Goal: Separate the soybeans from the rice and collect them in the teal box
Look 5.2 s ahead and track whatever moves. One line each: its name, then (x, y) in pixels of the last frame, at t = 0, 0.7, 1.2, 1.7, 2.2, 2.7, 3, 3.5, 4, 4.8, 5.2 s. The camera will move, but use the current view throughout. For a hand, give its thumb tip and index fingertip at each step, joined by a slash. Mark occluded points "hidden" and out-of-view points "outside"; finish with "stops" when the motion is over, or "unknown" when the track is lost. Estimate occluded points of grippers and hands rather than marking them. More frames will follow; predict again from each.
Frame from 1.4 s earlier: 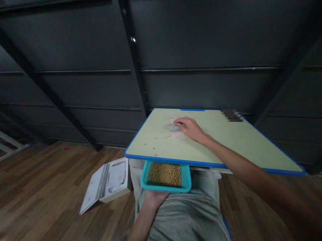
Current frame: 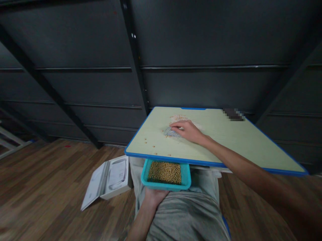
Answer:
teal plastic box: (166, 174) (166, 174) (166, 175) (166, 174) (165, 175) (157, 177) (151, 177) (151, 175) (167, 178) (170, 177) (174, 176)
clear plastic protractor: (171, 133) (168, 137) (167, 144) (162, 148) (160, 150) (158, 123) (156, 131) (145, 149) (171, 150) (177, 127) (180, 133)
left hand: (158, 172)/(161, 163) (158, 170)/(163, 163) (157, 169)/(163, 162) (157, 167)/(163, 161) (154, 171)/(161, 164) (147, 177)/(152, 167) (142, 176)/(150, 167) (140, 173)/(151, 166) (156, 177)/(164, 168) (163, 174)/(164, 170) (166, 171)/(170, 165)
right hand: (173, 129)/(168, 128) (169, 134)/(163, 132) (166, 141)/(162, 139) (162, 144)/(157, 142) (160, 147)/(155, 145) (158, 120)/(155, 120) (154, 127)/(153, 128) (144, 145)/(143, 145) (169, 144)/(167, 144) (178, 122)/(176, 123) (180, 129)/(178, 129)

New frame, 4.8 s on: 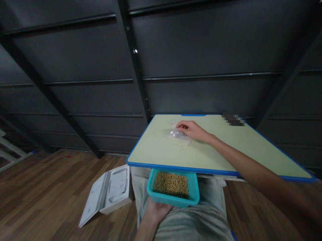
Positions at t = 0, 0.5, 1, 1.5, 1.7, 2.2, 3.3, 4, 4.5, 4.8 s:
clear plastic protractor: (178, 135) (182, 141) (182, 151) (180, 158) (181, 147) (184, 132) (191, 127) (178, 115) (183, 115) (177, 119)
left hand: (165, 184)/(167, 180) (169, 180)/(172, 174) (168, 181)/(170, 174) unknown
right hand: (179, 129)/(177, 130) (182, 136)/(179, 137) (180, 147)/(179, 146) (177, 154)/(175, 152) (179, 143)/(177, 142) (185, 130)/(181, 129) (191, 122)/(188, 122) (180, 112)/(179, 112) (184, 113)/(183, 113) (180, 116)/(178, 116)

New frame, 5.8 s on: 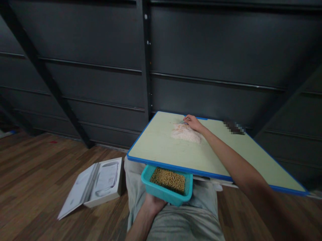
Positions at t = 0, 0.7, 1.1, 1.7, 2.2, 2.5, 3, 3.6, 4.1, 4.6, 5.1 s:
clear plastic protractor: (183, 124) (185, 126) (185, 126) (185, 127) (177, 132) (171, 140) (166, 156) (178, 138) (182, 134) (181, 137) (179, 139)
left hand: (161, 178)/(166, 170) (161, 178)/(165, 169) (160, 177)/(164, 168) (159, 178)/(163, 169) (159, 177)/(164, 169) (160, 175)/(165, 168) (154, 179)/(157, 170) (154, 178)/(156, 170) (154, 179)/(156, 170) stops
right hand: (185, 120)/(184, 121) (187, 122)/(185, 122) (187, 122)/(185, 122) (185, 121)/(183, 122) (178, 127)/(174, 127) (170, 137)/(166, 136) (163, 152)/(159, 150) (177, 132)/(173, 133) (184, 130)/(179, 131) (182, 132)/(178, 133) (180, 135)/(176, 135)

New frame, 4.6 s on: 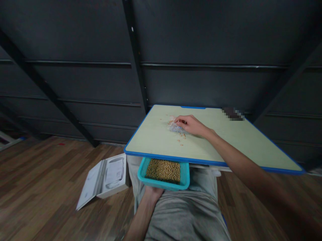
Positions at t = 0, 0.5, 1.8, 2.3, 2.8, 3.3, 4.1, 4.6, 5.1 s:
clear plastic protractor: (177, 129) (175, 130) (173, 139) (172, 147) (176, 135) (183, 138) (175, 143) (177, 142) (182, 124)
left hand: (155, 169)/(156, 161) (155, 171)/(155, 162) (157, 168)/(157, 160) (159, 170)/(161, 163) stops
right hand: (178, 124)/(173, 124) (175, 126)/(171, 127) (170, 135)/(169, 135) (170, 145)/(168, 143) (174, 131)/(172, 130) (181, 134)/(180, 134) (173, 138)/(173, 137) (173, 138)/(173, 138) (183, 118)/(181, 120)

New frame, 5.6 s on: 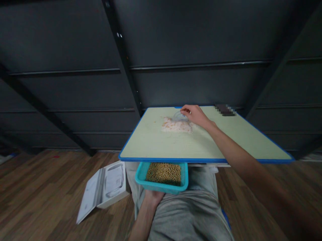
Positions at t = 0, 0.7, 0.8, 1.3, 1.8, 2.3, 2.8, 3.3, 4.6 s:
clear plastic protractor: (180, 116) (193, 115) (192, 116) (186, 117) (182, 118) (179, 119) (178, 120) (174, 121) (163, 135)
right hand: (182, 112)/(180, 113) (195, 111)/(193, 111) (194, 112)/(192, 112) (187, 114)/(186, 115) (183, 114)/(181, 116) (179, 114)/(178, 117) (178, 113)/(176, 116) (174, 116)/(172, 118) (162, 131)/(158, 132)

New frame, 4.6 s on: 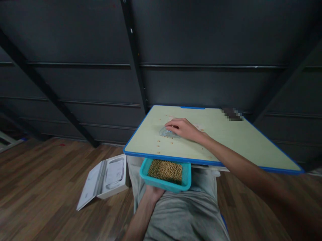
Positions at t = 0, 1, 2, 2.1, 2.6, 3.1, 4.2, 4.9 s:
teal plastic box: (166, 173) (152, 176) (141, 176) (142, 175) (171, 177) (184, 179) (187, 179) (187, 179)
clear plastic protractor: (168, 133) (160, 145) (136, 148) (137, 146) (194, 127) (189, 124) (188, 129) (188, 130)
left hand: (157, 168)/(158, 160) (139, 169)/(150, 161) (133, 175)/(139, 167) (134, 175)/(141, 166) (160, 177)/(162, 170) (174, 176)/(175, 165) (175, 175)/(176, 163) (174, 174)/(176, 163)
right hand: (167, 128)/(163, 129) (158, 140)/(154, 139) (134, 145)/(130, 145) (136, 143)/(131, 143) (195, 122)/(192, 123) (191, 118)/(187, 120) (189, 124)/(185, 125) (189, 125)/(185, 126)

